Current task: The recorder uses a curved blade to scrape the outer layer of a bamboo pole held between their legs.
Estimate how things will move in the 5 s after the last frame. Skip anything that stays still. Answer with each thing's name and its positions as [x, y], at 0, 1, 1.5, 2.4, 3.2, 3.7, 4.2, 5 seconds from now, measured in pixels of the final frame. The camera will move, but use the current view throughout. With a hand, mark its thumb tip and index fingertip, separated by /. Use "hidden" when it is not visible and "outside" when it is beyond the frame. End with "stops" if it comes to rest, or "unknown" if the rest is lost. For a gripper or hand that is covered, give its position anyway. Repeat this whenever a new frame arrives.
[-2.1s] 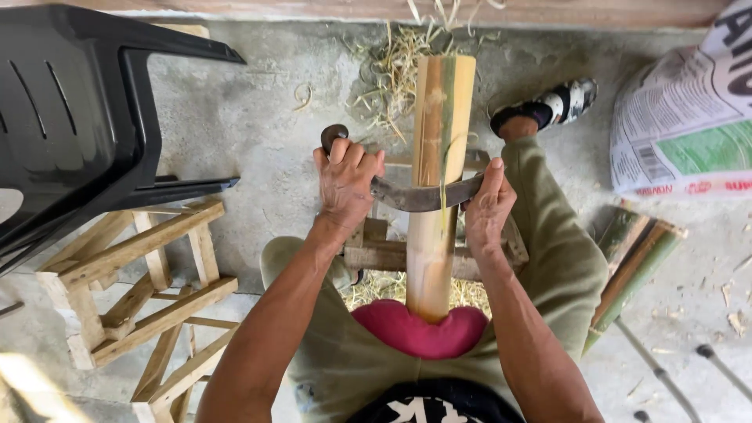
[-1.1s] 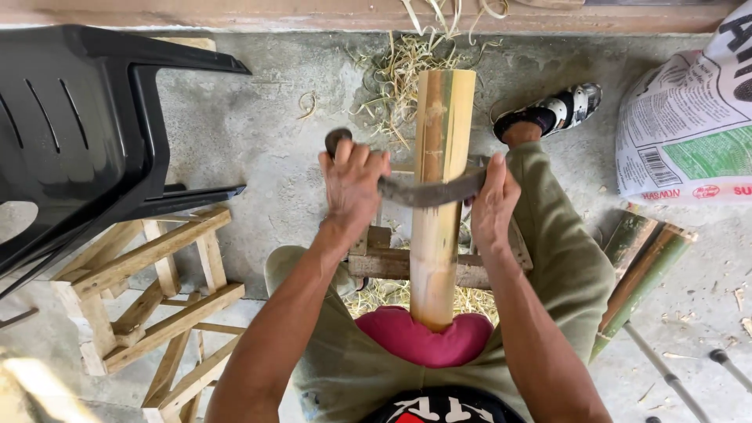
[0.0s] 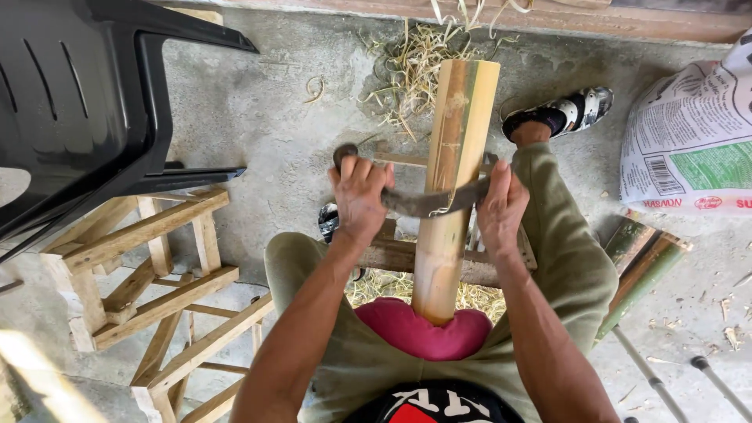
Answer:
curved dark metal blade: [423, 206] [420, 253] [428, 125] [430, 133] [430, 96] [418, 244] [422, 161] [422, 232]
left hand: [397, 170]/[384, 187] [388, 219]/[379, 235] [397, 98]/[392, 112] [405, 125]/[393, 127] [391, 89]/[390, 93] [385, 215]/[376, 228] [391, 130]/[385, 144] [392, 203]/[383, 218]
right hand: [505, 162]/[495, 197] [489, 208]/[485, 236] [524, 59]/[507, 96] [515, 64]/[498, 100] [517, 29]/[506, 73] [481, 201]/[478, 228] [500, 99]/[493, 134] [491, 194]/[484, 219]

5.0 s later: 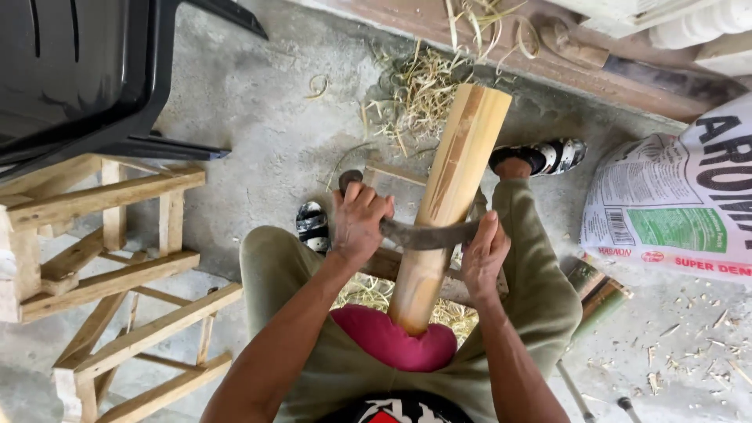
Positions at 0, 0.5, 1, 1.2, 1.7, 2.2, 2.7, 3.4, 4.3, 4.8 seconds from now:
curved dark metal blade: [421, 239] [461, 79] [422, 256] [429, 216] [457, 114] [431, 228] [463, 77] [381, 158] [426, 237] [449, 136]
pale shaved bamboo pole: [447, 209] [447, 209] [447, 209] [447, 209] [447, 209] [447, 209] [447, 209] [446, 232] [454, 217] [454, 217]
left hand: [396, 205]/[384, 218] [432, 73]/[426, 74] [398, 215]/[386, 226] [406, 176]/[396, 188] [432, 93]/[428, 100] [407, 187]/[397, 198] [431, 56]/[424, 72] [357, 150]/[341, 169] [408, 197]/[397, 209] [428, 99]/[423, 108]
right hand: [495, 213]/[481, 235] [563, 42]/[542, 82] [495, 232]/[480, 255] [512, 194]/[492, 218] [553, 85]/[529, 115] [510, 215]/[486, 237] [558, 69]/[527, 90] [436, 235]/[445, 208] [510, 214]/[484, 240] [554, 113]/[524, 140]

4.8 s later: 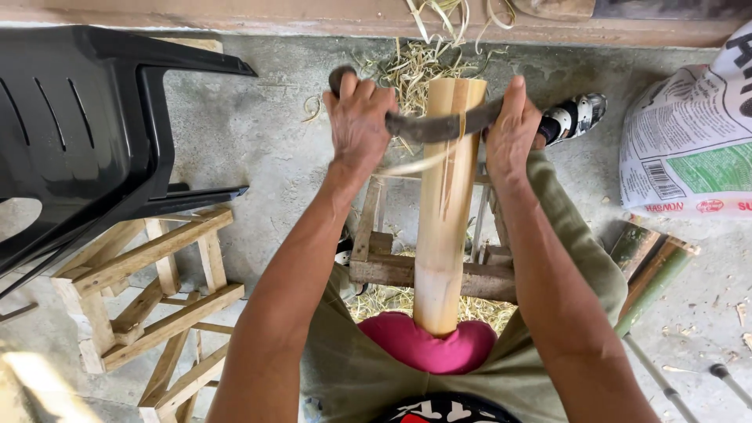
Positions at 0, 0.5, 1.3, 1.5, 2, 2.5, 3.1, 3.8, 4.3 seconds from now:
curved dark metal blade: [424, 129] [425, 199] [434, 89] [427, 97] [420, 252] [431, 106] [421, 260] [434, 106] [420, 249]
left hand: [393, 100]/[390, 110] [393, 166]/[391, 175] [402, 68]/[399, 75] [398, 81]/[394, 88] [391, 220]/[382, 236] [395, 83]/[394, 93] [390, 228]/[382, 244] [399, 88]/[396, 99] [388, 219]/[380, 233]
right hand: [525, 80]/[505, 114] [511, 153]/[491, 184] [530, 47]/[507, 80] [520, 42]/[501, 78] [493, 210]/[489, 241] [524, 40]/[505, 82] [488, 217]/[485, 244] [524, 37]/[514, 74] [484, 207]/[482, 234]

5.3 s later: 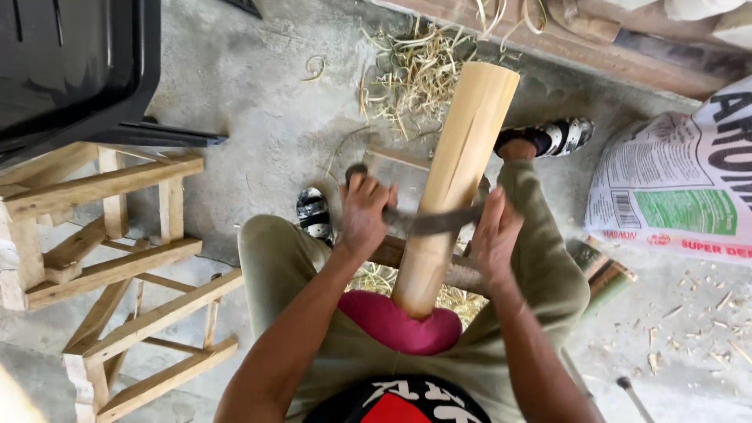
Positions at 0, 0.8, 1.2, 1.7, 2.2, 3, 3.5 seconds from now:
curved dark metal blade: [425, 223] [445, 138] [453, 129] [424, 213] [460, 100] [466, 87] [428, 259]
left hand: [397, 190]/[387, 201] [419, 102]/[407, 118] [423, 106]/[412, 120] [395, 179]/[385, 189] [424, 89]/[422, 87] [434, 75]/[427, 83] [402, 218]/[390, 228]
right hand: [502, 190]/[490, 217] [539, 95]/[517, 127] [549, 72]/[527, 111] [498, 177]/[489, 206] [556, 40]/[544, 85] [560, 36]/[551, 81] [500, 233]/[486, 258]

